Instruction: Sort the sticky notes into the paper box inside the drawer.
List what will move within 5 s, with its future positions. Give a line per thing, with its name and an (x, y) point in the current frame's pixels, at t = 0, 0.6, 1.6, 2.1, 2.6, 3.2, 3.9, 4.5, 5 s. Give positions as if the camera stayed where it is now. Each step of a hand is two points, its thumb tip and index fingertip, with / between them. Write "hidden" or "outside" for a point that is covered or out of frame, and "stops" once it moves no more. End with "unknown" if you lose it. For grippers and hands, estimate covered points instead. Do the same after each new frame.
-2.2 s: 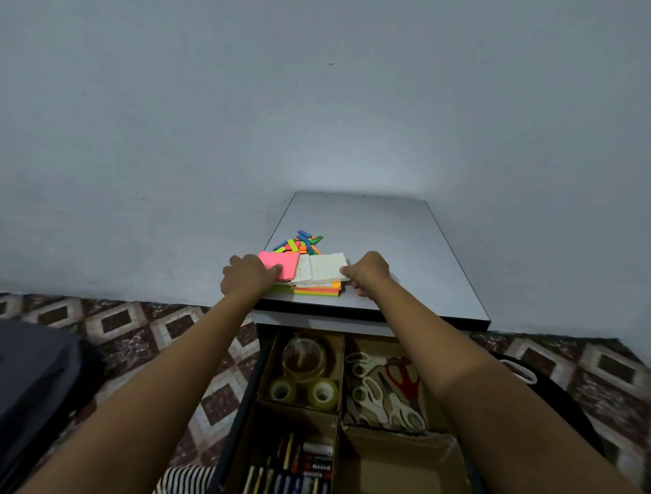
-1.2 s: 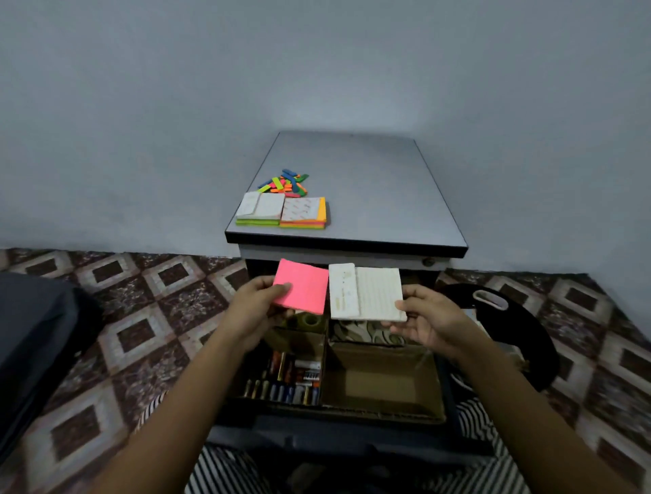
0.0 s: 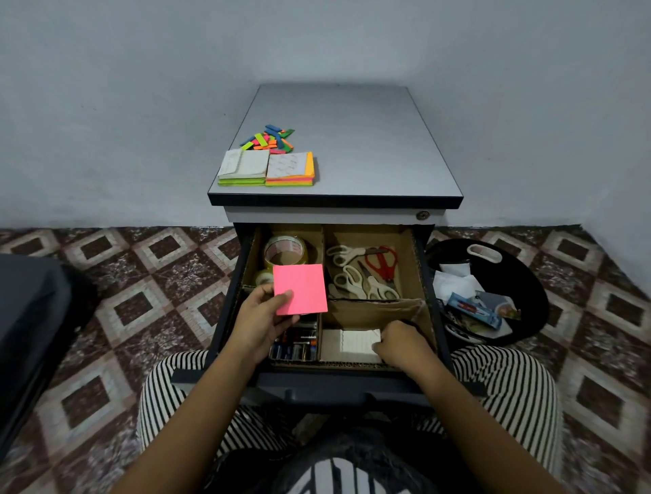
pink sticky note pad: (300, 288) (308, 292) (388, 323) (393, 343) (391, 347) stops
left hand: (291, 291)/(288, 286) (295, 293)/(298, 288) (364, 320)/(367, 319) (374, 343)/(380, 343) (367, 343)/(365, 340) (374, 308)/(374, 309) (227, 159)/(212, 165) (239, 163)/(215, 169) (237, 154)/(220, 152)
right hand: (378, 346)/(387, 350) (376, 338)/(385, 352) (412, 315)/(405, 305) (432, 313)/(429, 305) (431, 313)/(426, 306) (404, 301)/(404, 287) (310, 159)/(317, 174) (294, 164)/(316, 157) (295, 153)/(309, 150)

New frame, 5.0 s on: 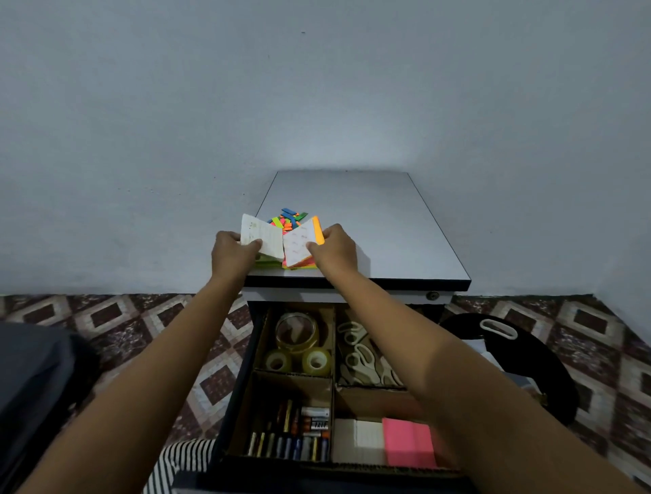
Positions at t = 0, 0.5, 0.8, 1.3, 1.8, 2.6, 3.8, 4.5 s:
white lined note pad: (262, 237) (300, 302) (333, 362) (330, 377) (330, 377) (330, 378) (405, 427) (409, 442)
orange sticky pad with white backing: (302, 242) (359, 307) (393, 406) (377, 429) (365, 432) (359, 442) hidden hidden
left hand: (257, 239)/(241, 237) (293, 316)/(290, 309) (326, 373)/(317, 366) (324, 384)/(315, 381) (324, 384)/(316, 379) (325, 384)/(317, 380) (380, 425)/(383, 426) (388, 442)/(377, 424)
right hand: (310, 239)/(322, 236) (376, 311)/(378, 307) (410, 409)/(407, 394) (393, 433)/(397, 428) (383, 441)/(387, 428) (384, 442)/(387, 447) (428, 413)/(427, 402) (444, 408)/(439, 394)

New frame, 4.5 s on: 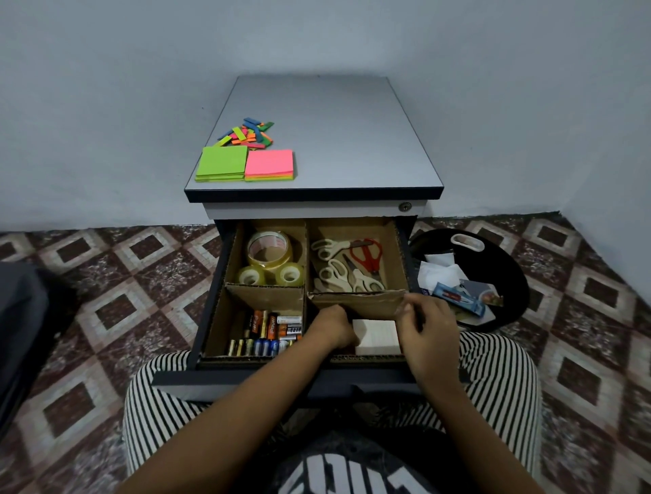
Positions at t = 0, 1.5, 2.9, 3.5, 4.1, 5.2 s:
green sticky note pad: (222, 161) (227, 161) (275, 221) (297, 279) (300, 283) (346, 303)
pink sticky note pad: (270, 163) (270, 163) (338, 208) (351, 330) (331, 338) (331, 343)
left hand: (358, 339)/(349, 327) (208, 156)/(191, 165) (266, 227)/(256, 228) (287, 289)/(279, 290) (291, 290)/(283, 291) (333, 302)/(331, 314)
right hand: (409, 306)/(405, 295) (299, 159)/(300, 181) (358, 216)/(352, 204) (373, 340)/(373, 330) (354, 335)/(356, 341) (372, 295)/(368, 288)

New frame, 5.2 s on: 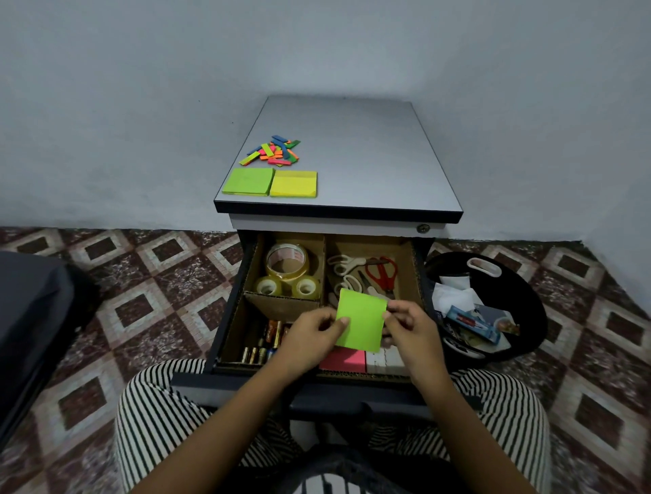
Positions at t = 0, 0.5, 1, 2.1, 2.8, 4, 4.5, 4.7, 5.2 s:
green sticky note pad: (360, 320) (382, 341) (389, 353) (390, 360) stops
green and yellow sticky note pad: (248, 181) (248, 181) (248, 181) (248, 181) (259, 178) (299, 226) (312, 304) (303, 298) (302, 298)
yellow and green sticky note pad: (294, 183) (294, 183) (294, 183) (294, 183) (294, 183) (356, 221) (370, 327) (368, 332) (343, 348)
left hand: (347, 318)/(345, 329) (360, 339)/(367, 338) (366, 350)/(367, 354) (376, 331)/(374, 337) (256, 201)/(253, 183) (280, 226)/(284, 220) (294, 299)/(298, 296) (286, 293)/(290, 290) (283, 294)/(287, 292)
right hand: (386, 314)/(383, 306) (429, 307)/(427, 296) (429, 309)/(424, 300) (423, 311)/(419, 300) (319, 200)/(312, 184) (376, 225)/(369, 220) (386, 333)/(379, 332) (383, 337)/(375, 335) (347, 363)/(345, 353)

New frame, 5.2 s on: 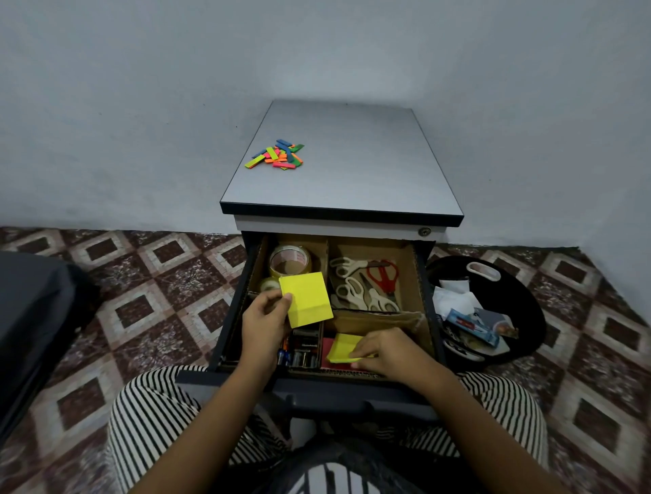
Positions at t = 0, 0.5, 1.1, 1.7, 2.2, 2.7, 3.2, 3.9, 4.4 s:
green and yellow sticky note pad: (306, 298) (308, 301) (309, 303) (312, 305) (356, 324) (388, 350) (392, 356) stops
left hand: (287, 294)/(291, 292) (290, 297)/(293, 296) (291, 297)/(294, 297) (295, 299)/(297, 295) (344, 311)/(346, 312) (377, 338)/(377, 343) (369, 350)/(367, 351) (371, 323)/(375, 330) (297, 195)/(299, 189)
right hand: (349, 363)/(347, 353) (376, 338)/(382, 348) (372, 345)/(368, 352) (369, 348)/(364, 360) (419, 308)/(414, 302) (423, 311)/(420, 300) (423, 311)/(417, 304) (400, 312)/(401, 299) (337, 186)/(336, 175)

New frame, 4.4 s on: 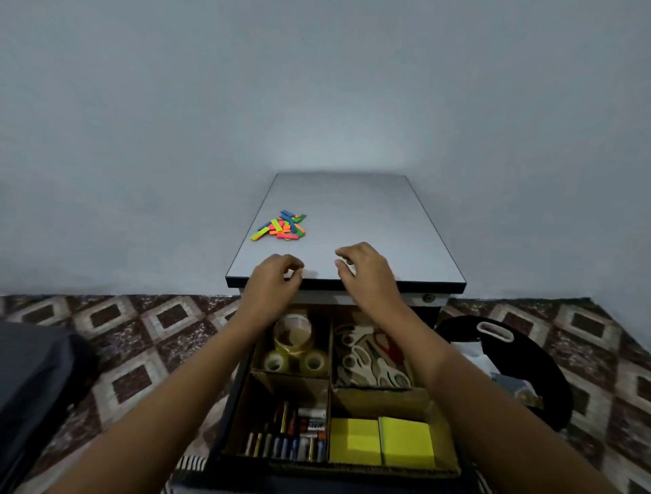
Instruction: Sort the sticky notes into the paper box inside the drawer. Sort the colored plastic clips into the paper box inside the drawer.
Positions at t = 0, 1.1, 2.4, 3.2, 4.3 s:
pile of colored plastic clips: (282, 226) (288, 227) (343, 265) (344, 250) (344, 250)
left hand: (299, 268)/(302, 261) (275, 213)/(283, 224) (343, 231)/(349, 242) (336, 285)/(337, 278) (335, 265)/(336, 259)
right hand: (338, 258)/(336, 247) (286, 212)/(283, 208) (345, 251)/(341, 241) (356, 272)/(350, 262) (363, 267)/(363, 262)

